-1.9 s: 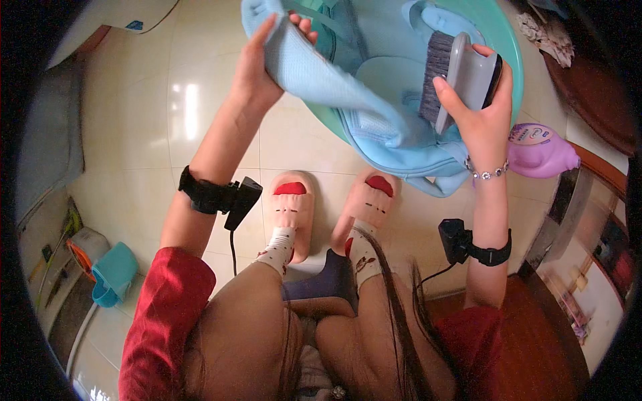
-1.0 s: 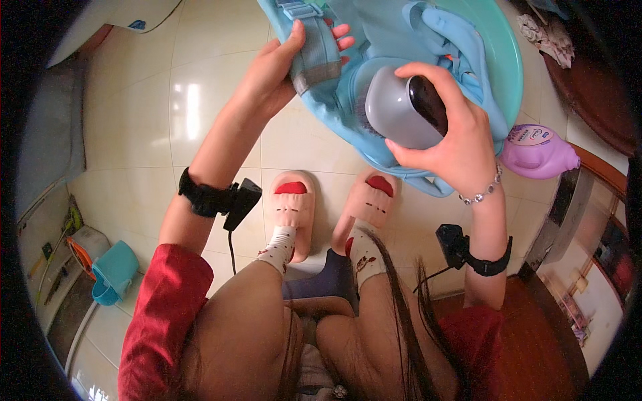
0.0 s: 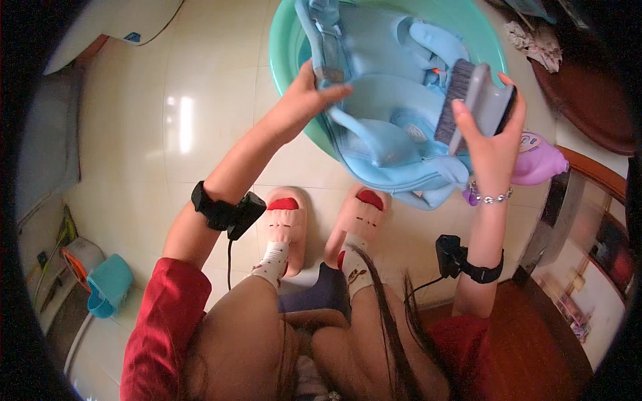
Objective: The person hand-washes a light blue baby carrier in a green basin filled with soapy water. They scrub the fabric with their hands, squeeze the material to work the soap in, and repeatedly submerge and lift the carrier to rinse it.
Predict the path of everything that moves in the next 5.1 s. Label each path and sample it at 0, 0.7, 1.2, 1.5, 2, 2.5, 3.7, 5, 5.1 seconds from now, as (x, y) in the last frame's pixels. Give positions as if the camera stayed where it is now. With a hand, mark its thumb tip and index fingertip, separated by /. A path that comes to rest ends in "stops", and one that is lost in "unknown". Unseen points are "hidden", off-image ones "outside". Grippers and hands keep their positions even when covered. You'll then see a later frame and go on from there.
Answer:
light blue baby carrier / backpack: (386, 105) (395, 103) (393, 103) (384, 99) (384, 91) (373, 92) (384, 88) (366, 101) (367, 103)
gray scrub brush with black handle: (478, 105) (508, 94) (449, 91) (420, 89) (413, 86) (400, 81) (449, 27) (389, 42) (387, 47)
left hand: (349, 84)/(340, 68) (352, 111)/(355, 102) (351, 105)/(332, 69) (353, 113)/(331, 68) (351, 110)/(335, 52) (339, 112)/(330, 70) (326, 8)/(319, 4) (309, 79)/(348, 27) (308, 91)/(347, 36)
right hand: (456, 104)/(500, 78) (492, 93)/(530, 74) (441, 109)/(460, 67) (421, 110)/(420, 71) (414, 106)/(418, 72) (403, 101)/(407, 71) (444, 74)/(463, 17) (394, 69)/(395, 26) (397, 75)/(390, 29)

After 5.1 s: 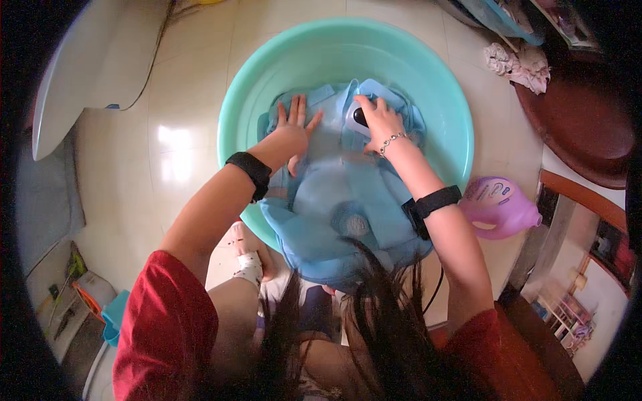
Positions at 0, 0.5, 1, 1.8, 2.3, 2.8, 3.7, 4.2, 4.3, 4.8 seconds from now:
gray scrub brush with black handle: (358, 119) (358, 109) (355, 104) (356, 103) (358, 103) (358, 98) (363, 144) (402, 128) (410, 124) (410, 124)
left hand: (289, 171)/(322, 109) (296, 160)/(329, 114) (321, 139)/(334, 106) (329, 137)/(335, 112) unknown
right hand: (370, 146)/(360, 99) (372, 128)/(362, 90) (369, 122)/(361, 87) (369, 121)/(364, 87) (369, 119)/(365, 87) (372, 117)/(365, 83) (379, 151)/(362, 113) (408, 130)/(397, 89) (376, 139)/(366, 92) (374, 148)/(368, 97)

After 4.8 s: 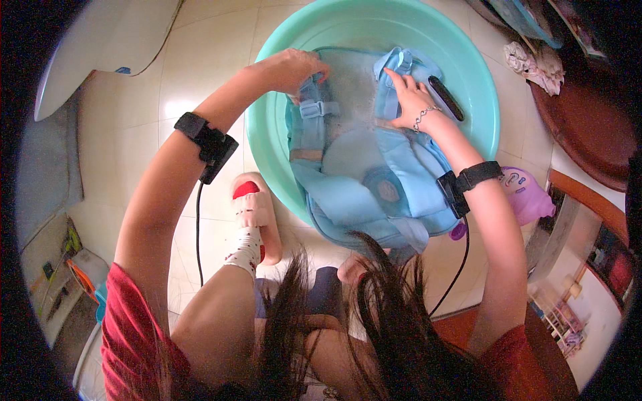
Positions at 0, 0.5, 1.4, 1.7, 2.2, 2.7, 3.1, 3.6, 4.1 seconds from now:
left hand: (295, 98)/(322, 78) (330, 114)/(304, 95) (371, 52)/(374, 66) (397, 63)/(398, 71) (422, 106)/(416, 94) (419, 108)/(415, 102) (371, 116)/(357, 100) (348, 125)/(360, 68) (348, 140)/(356, 75)
right hand: (393, 122)/(390, 71) (403, 139)/(405, 89) (390, 55)/(382, 68) (385, 44)/(376, 55) (374, 57)/(391, 59) (371, 66)/(387, 76) (413, 95)/(433, 70) (380, 123)/(372, 68) (367, 150)/(366, 80)

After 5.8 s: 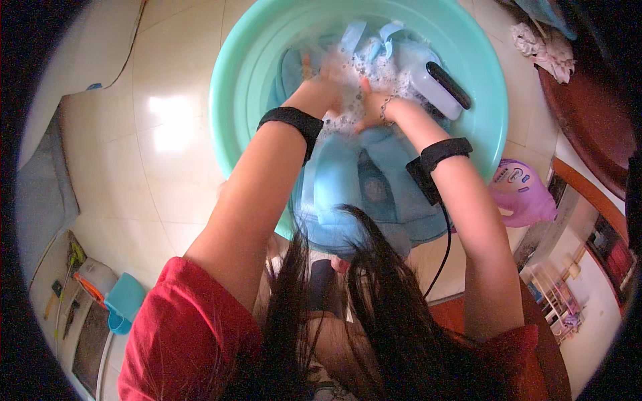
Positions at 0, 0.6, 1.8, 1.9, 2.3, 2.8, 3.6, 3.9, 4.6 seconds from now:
right hand: (358, 136)/(369, 76) (359, 137)/(364, 77) (358, 138)/(364, 77) (357, 137)/(366, 77) (357, 135)/(367, 75) (359, 137)/(366, 76) (359, 135)/(365, 74) (358, 134)/(363, 74) (380, 115)/(366, 68)

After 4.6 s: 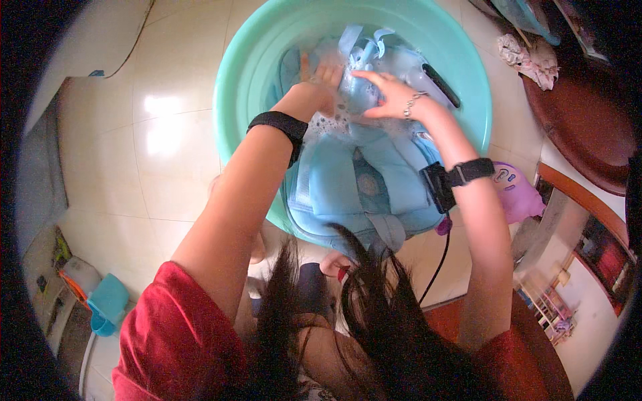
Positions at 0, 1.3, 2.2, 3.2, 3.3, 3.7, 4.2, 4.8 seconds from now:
left hand: (332, 110)/(337, 67) (319, 86)/(325, 42) (315, 129)/(348, 62) (329, 112)/(350, 70) (328, 110)/(346, 71) (326, 110)/(346, 68) (329, 110)/(353, 63) (340, 94)/(337, 46)
right hand: (371, 113)/(360, 70) (363, 114)/(375, 59) (365, 137)/(367, 75) (357, 135)/(379, 124) (356, 135)/(377, 124) (354, 135)/(377, 125) (353, 134)/(374, 126) (377, 101)/(380, 57)

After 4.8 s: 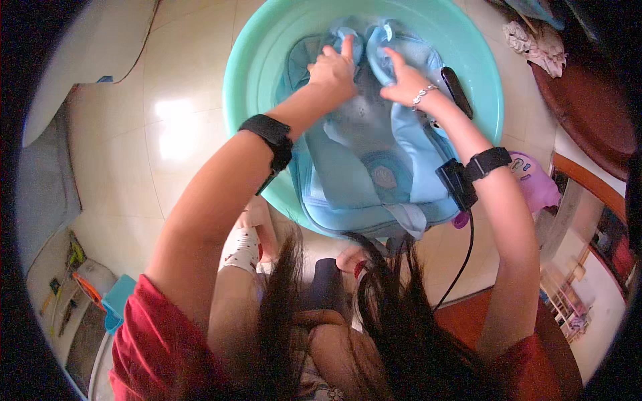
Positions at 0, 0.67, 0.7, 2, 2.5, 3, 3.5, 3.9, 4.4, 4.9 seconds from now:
left hand: (351, 87)/(343, 41) (344, 50)/(320, 52) (345, 51)/(321, 53) (355, 102)/(340, 57) (344, 130)/(361, 64) (341, 123)/(359, 72) (350, 115)/(360, 73) (348, 111)/(348, 84) (350, 113)/(356, 78) (353, 111)/(351, 79)
right hand: (388, 92)/(387, 49) (406, 45)/(415, 57) (407, 43)/(415, 58) (372, 109)/(385, 83) (380, 136)/(389, 81) (376, 138)/(374, 82) (379, 123)/(381, 115) (384, 126)/(386, 125) stops

